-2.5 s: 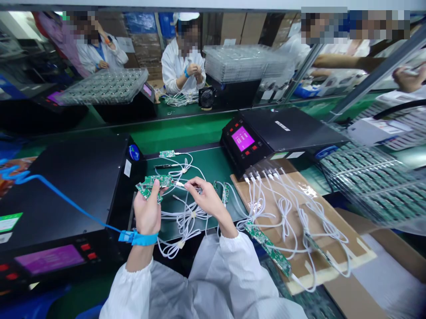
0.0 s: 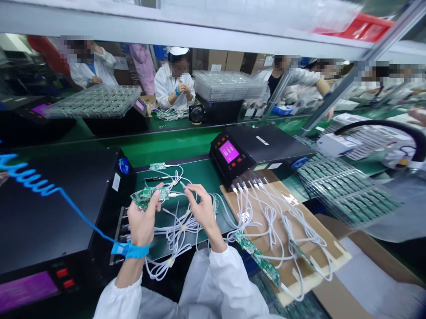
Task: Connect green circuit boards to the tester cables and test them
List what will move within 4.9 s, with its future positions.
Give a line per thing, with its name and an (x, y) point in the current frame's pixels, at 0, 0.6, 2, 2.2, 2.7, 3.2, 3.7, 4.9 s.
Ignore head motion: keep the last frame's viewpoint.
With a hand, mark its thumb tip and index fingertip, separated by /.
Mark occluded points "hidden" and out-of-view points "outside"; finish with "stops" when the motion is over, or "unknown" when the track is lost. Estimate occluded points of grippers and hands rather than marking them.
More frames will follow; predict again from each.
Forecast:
green circuit board: (156, 192) (160, 193) (158, 197) (159, 195) (162, 192) (160, 195) (163, 197) (167, 197)
green circuit board: (141, 200) (142, 198) (138, 204) (141, 201) (149, 197) (152, 199) (155, 199) (159, 201)
white tester cable: (184, 226) (185, 225) (187, 223) (187, 222) (185, 223) (174, 230) (170, 233) (173, 228)
thin grey stick tool: (183, 185) hidden hidden (190, 177) hidden hidden hidden hidden
left hand: (160, 191)/(155, 202) (161, 189)/(156, 191) (158, 195)/(151, 198) (159, 194)/(154, 194) (163, 194)/(164, 188) (166, 196)/(169, 186) (166, 196)/(172, 189) (175, 196)/(178, 188)
right hand: (186, 191)/(182, 190) (181, 199)/(180, 197) (199, 190)/(195, 190) (194, 188)/(191, 187) (179, 194)/(175, 190) (175, 202)/(169, 197) (175, 204)/(171, 202) (178, 202)/(174, 202)

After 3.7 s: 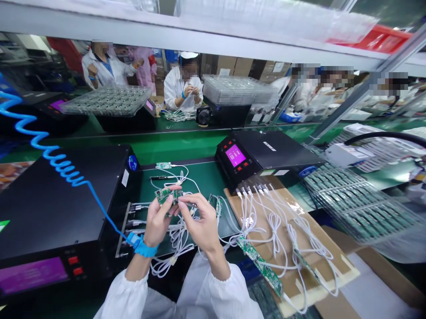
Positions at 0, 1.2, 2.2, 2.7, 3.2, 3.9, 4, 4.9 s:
green circuit board: (172, 195) (176, 195) (178, 197) (180, 197) (176, 185) stops
green circuit board: (162, 197) (166, 199) (155, 206) (158, 207) (151, 212) (155, 212) (156, 211) (152, 202)
white tester cable: (180, 229) (182, 226) (195, 225) (195, 225) (188, 225) (180, 225) (180, 225) hidden
thin grey stick tool: hidden hidden (199, 201) hidden hidden (182, 196) (182, 198) hidden
left hand: (173, 195)/(179, 189) (182, 196)/(184, 188) (172, 198)/(174, 192) (176, 201)/(176, 196) (147, 195)/(158, 195) (153, 205)/(156, 198) (156, 206)/(156, 197) (142, 200)/(143, 189)
right hand: (182, 203)/(179, 201) (185, 201)/(181, 201) (193, 191)/(186, 193) (195, 188)/(185, 191) (189, 189)/(186, 184) (186, 200)/(184, 198) (181, 207)/(182, 206) (174, 218)/(172, 216)

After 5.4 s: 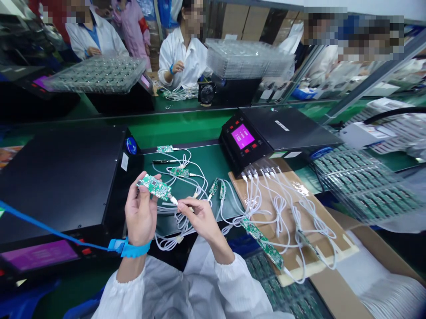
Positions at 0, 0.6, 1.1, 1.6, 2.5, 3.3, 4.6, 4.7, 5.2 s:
green circuit board: (156, 187) (160, 190) (160, 191) (169, 188) (174, 188) (174, 182) (178, 186) (179, 184) (172, 191)
left hand: (143, 184)/(145, 172) (154, 187)/(151, 174) (157, 190)/(152, 178) (167, 193)/(161, 183) (172, 193)/(172, 187) (171, 189)/(169, 183) (175, 194)/(178, 189) (176, 194)/(178, 189) (162, 194)/(160, 191)
right hand: (178, 204)/(173, 207) (177, 204)/(173, 208) (190, 193)/(190, 191) (175, 200)/(170, 192) (175, 194)/(169, 191) (173, 192)/(170, 184) (181, 194)/(176, 191) (181, 194)/(175, 191) (181, 198)/(177, 191)

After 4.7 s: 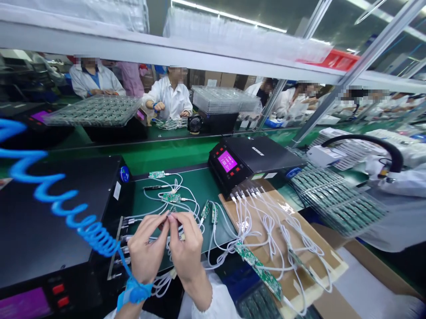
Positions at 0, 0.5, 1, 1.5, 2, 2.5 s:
green circuit board: (171, 211) (164, 218) (159, 221) (161, 224) (163, 224) hidden
left hand: (168, 221)/(171, 215) (154, 223)/(152, 219) (150, 225)/(146, 218) (151, 227)/(147, 215) (153, 228)/(151, 216) (133, 260)/(141, 233)
right hand: (173, 220)/(168, 218) (173, 226)/(169, 218) (175, 225)/(169, 220) (175, 228)/(169, 227) (176, 229)/(170, 230) (175, 225)/(171, 223)

